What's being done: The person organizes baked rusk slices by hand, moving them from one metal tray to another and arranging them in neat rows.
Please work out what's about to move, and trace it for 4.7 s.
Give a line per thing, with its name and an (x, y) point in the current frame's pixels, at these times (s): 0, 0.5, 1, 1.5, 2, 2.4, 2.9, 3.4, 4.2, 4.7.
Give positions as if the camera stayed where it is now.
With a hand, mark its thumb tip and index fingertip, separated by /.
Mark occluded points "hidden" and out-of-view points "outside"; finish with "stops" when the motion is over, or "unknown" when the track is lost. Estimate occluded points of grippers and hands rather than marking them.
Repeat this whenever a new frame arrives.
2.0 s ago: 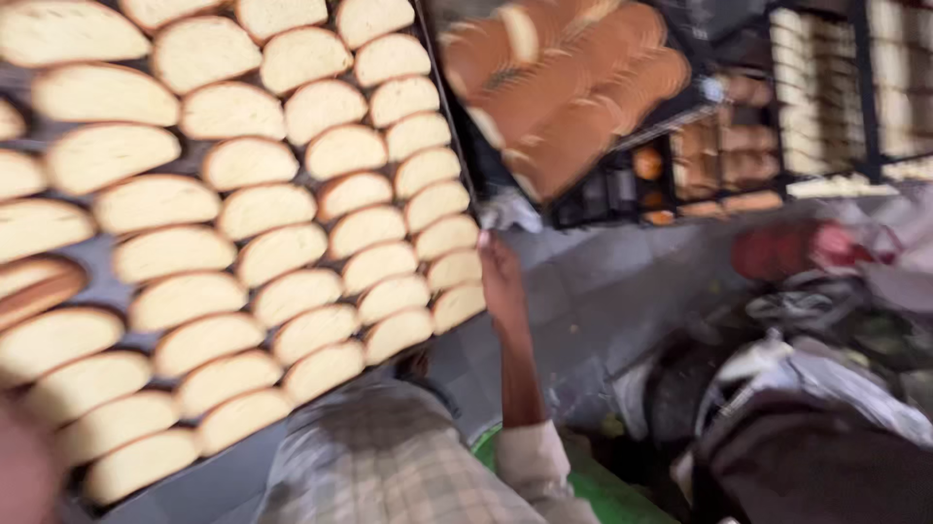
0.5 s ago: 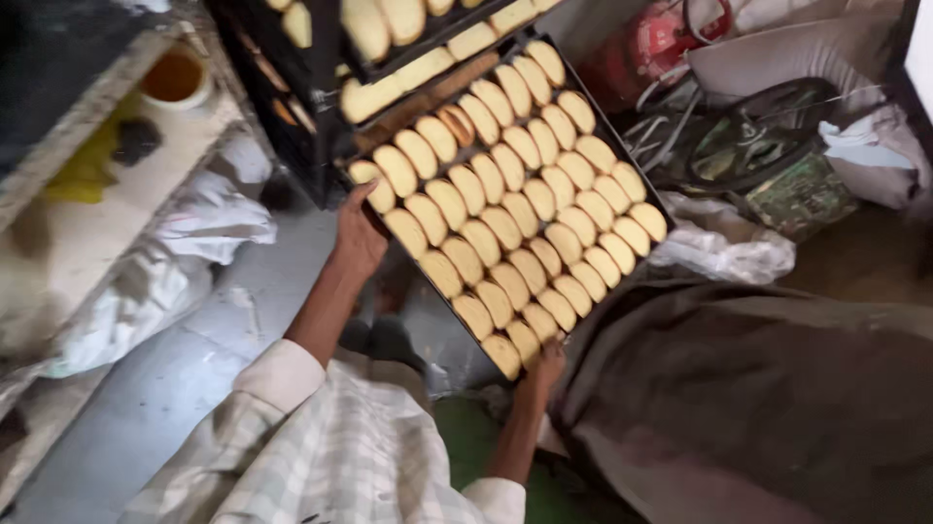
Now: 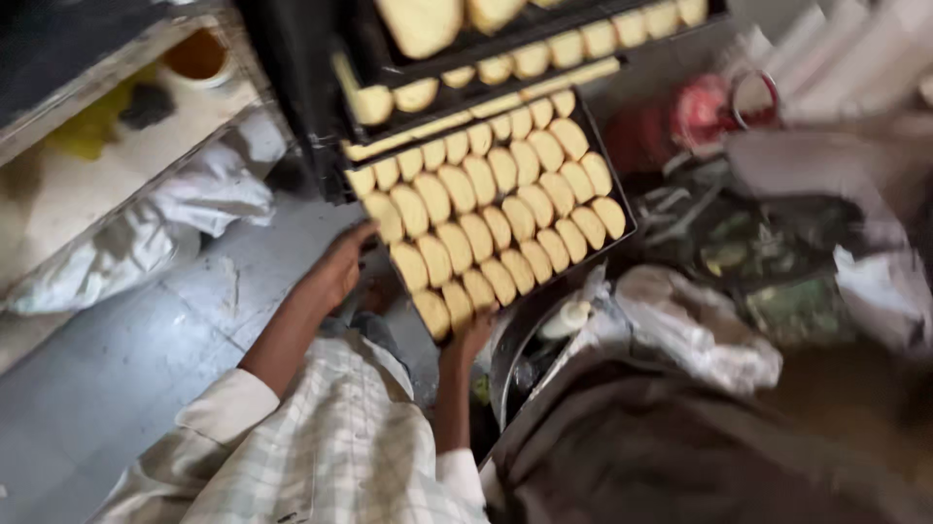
black metal tray filled with rusk slices: (488, 196) (573, 150) hidden hidden hidden hidden hidden hidden hidden hidden
bunch of rusk slices: hidden hidden outside outside outside outside outside (69, 87) (177, 108) outside
left hand: (368, 223)/(371, 227) (249, 254)/(261, 249) (98, 223)/(110, 212) outside outside outside outside outside outside outside
right hand: (491, 299)/(475, 294) (507, 149)/(509, 145) (438, 134)/(427, 130) outside outside outside outside outside outside outside

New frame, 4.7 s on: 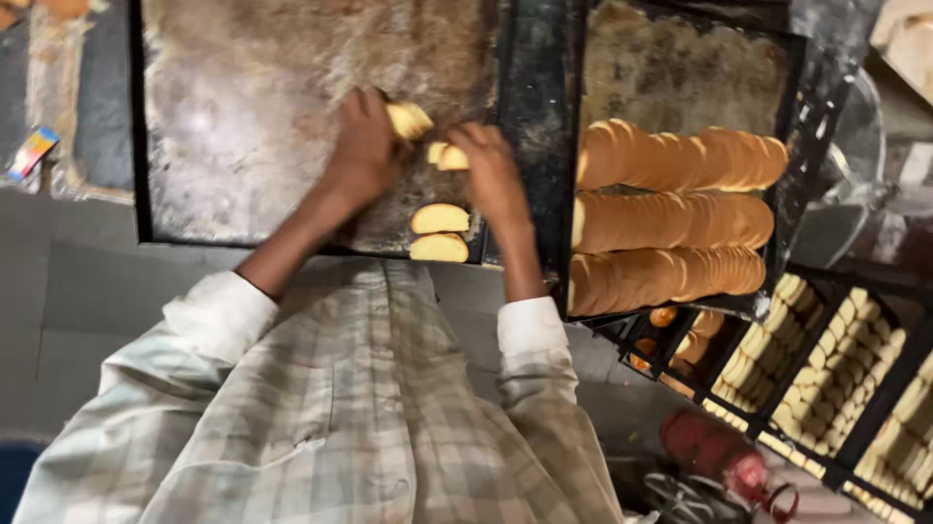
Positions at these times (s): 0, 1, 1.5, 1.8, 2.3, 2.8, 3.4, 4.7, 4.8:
bunch of rusk slices: (449, 154) (474, 214) (461, 76) (476, 138) (463, 184) (472, 51) (438, 7) (451, 126) (451, 126)
small bunch of rusk slices: hidden hidden hidden hidden hidden hidden (579, 152) (616, 155) (622, 151)
left hand: (401, 158)/(386, 111) (441, 119)/(447, 68) (406, 110)/(384, 81) (437, 64)/(431, 19) (453, 88)/(447, 35) (431, 91)/(426, 46) (421, 88)/(378, 38) (441, 33)/(445, 8) (437, 29)/(442, 4)
right hand: (467, 171)/(449, 131) (470, 218)/(481, 188) (469, 95)/(470, 52) (471, 131)/(472, 97) (450, 194)/(469, 152) (478, 46)/(479, 17) outside (612, 163)/(643, 145) (634, 158)/(652, 146)

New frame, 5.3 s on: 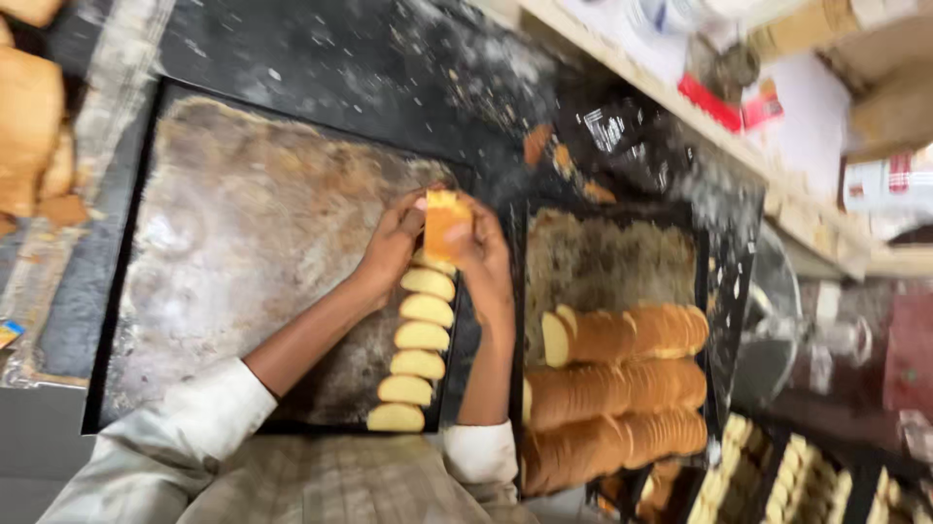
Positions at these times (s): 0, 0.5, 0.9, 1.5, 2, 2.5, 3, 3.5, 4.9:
small bunch of rusk slices: (446, 226) (428, 153) (480, 205) (364, 335) (378, 377) (342, 387) (346, 356) (347, 344) (356, 316)
left hand: (429, 206)/(450, 193) (404, 167)/(406, 133) (429, 160)/(417, 147) (325, 298)/(325, 285) (332, 401)/(344, 374) (322, 386)/(334, 354) (335, 400)/(323, 355) (337, 371)/(336, 342) (344, 320)/(367, 286)
right hand: (455, 227)/(461, 197) (445, 175)/(438, 135) (461, 219)/(476, 192) (363, 362)/(371, 325) (376, 388)/(375, 361) (353, 402)/(344, 371) (358, 361)/(355, 332) (521, 369)/(576, 339) (546, 330)/(610, 307)

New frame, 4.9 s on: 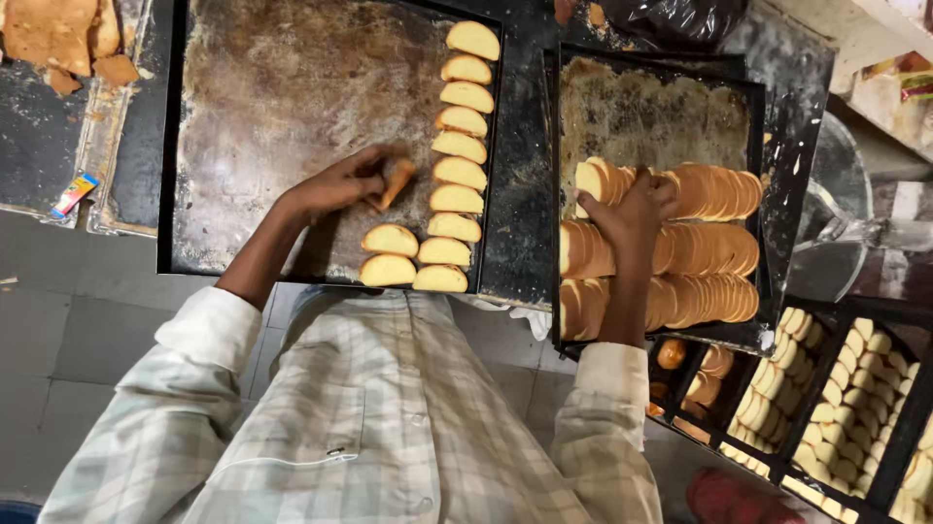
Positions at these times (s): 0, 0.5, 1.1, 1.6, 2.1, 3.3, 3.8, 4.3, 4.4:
small bunch of rusk slices: (395, 185) (400, 197) (398, 225) (392, 235) hidden (368, 254) stops
bunch of rusk slices: (609, 186) (609, 179) (600, 183) (632, 190) (436, 224) (428, 217) (391, 194) (474, 156) (475, 153)
left hand: (385, 189)/(403, 160) (389, 206)/(404, 171) (419, 247)/(401, 176) (410, 232)/(376, 172) (400, 206)/(429, 195) (356, 212)/(360, 197) (354, 139)/(341, 99) (410, 126)/(410, 93) (404, 120)/(406, 82)
right hand: (582, 198)/(647, 168) (582, 188)/(641, 164) (568, 190)/(632, 177) (648, 194)/(644, 177) (488, 230)/(460, 211) (422, 226)/(436, 201) (406, 210)/(388, 171) (460, 165)/(479, 133) (458, 163)/(478, 131)

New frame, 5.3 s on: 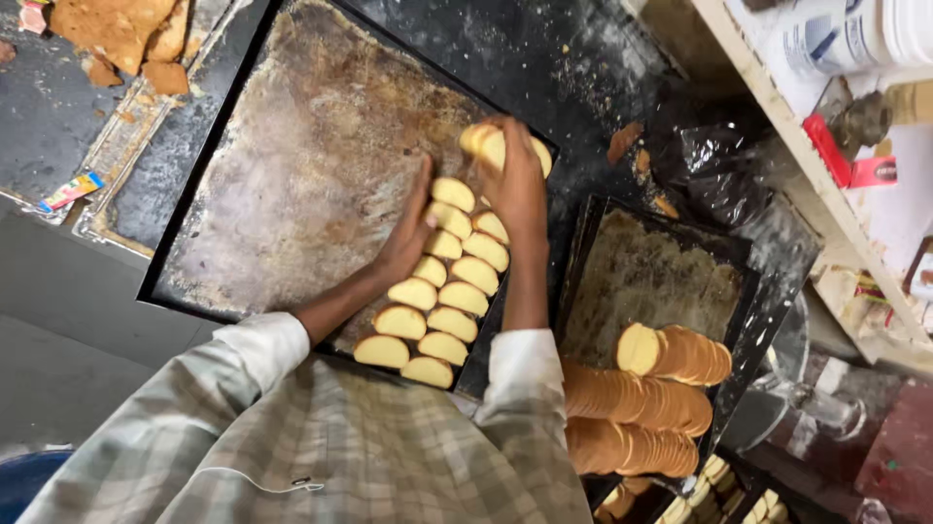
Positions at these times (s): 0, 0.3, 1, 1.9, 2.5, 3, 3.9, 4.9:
bunch of rusk slices: (487, 144) (463, 171) (478, 142) (510, 263) (350, 407) (355, 457) (281, 481) outside
bunch of rusk slices: (647, 351) (647, 351) (647, 351) (647, 351) (647, 351) (658, 373) (662, 364) hidden
left hand: (430, 209)/(418, 155) (421, 193)/(411, 135) (434, 159)/(436, 115) (410, 214)/(421, 193) (317, 384)/(344, 341) (323, 418)/(326, 378) (290, 419)/(288, 379) (274, 413)/(263, 384)
right hand: (477, 167)/(488, 131) (466, 196)/(459, 155) (489, 169)/(489, 118) (475, 256)/(483, 241) (492, 388)/(548, 364) (623, 367)/(675, 367) (627, 353)/(701, 369) (611, 309)/(668, 314)

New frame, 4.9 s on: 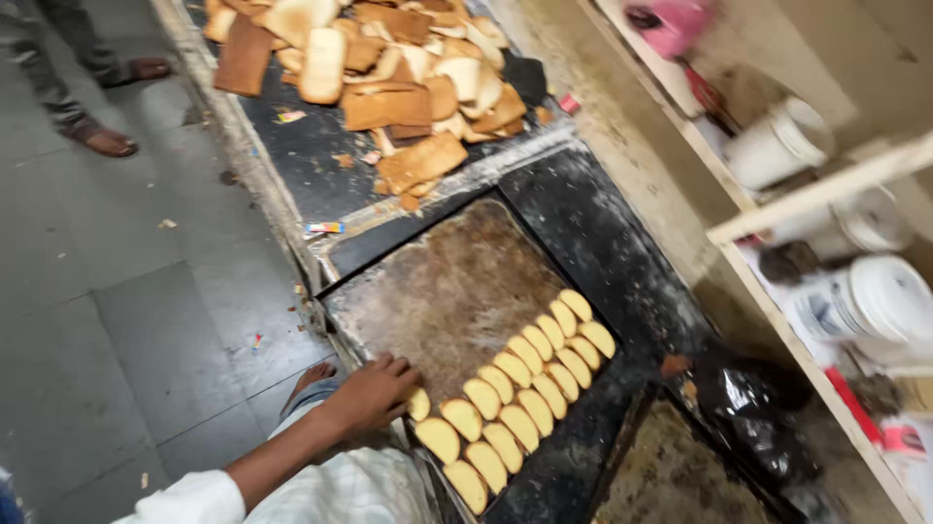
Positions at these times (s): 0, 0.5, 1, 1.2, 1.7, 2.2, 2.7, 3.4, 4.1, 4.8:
bunch of rusk slices: (417, 402) (391, 317) (431, 261) stops
bunch of rusk slices: hidden (658, 459) (403, 336) (414, 333) (422, 331) (461, 351) (499, 356) (492, 314) (462, 295) (463, 299)
left hand: (409, 406)/(416, 379) (406, 362)/(423, 354) (410, 312)/(420, 331) (411, 310)/(420, 323) (419, 323)/(434, 330) (425, 326)/(433, 314) (417, 345)/(427, 328) (412, 362)/(445, 344) (420, 331)/(432, 315) (425, 318)/(424, 308)
right hand: (666, 472)/(716, 504) (513, 388)/(531, 382) (414, 360)/(408, 359) (427, 359)/(435, 356) (408, 347)/(431, 346) (450, 363)/(472, 363) (486, 363)/(506, 365) (476, 330)/(502, 323) (455, 319)/(476, 302) (455, 326)/(475, 307)

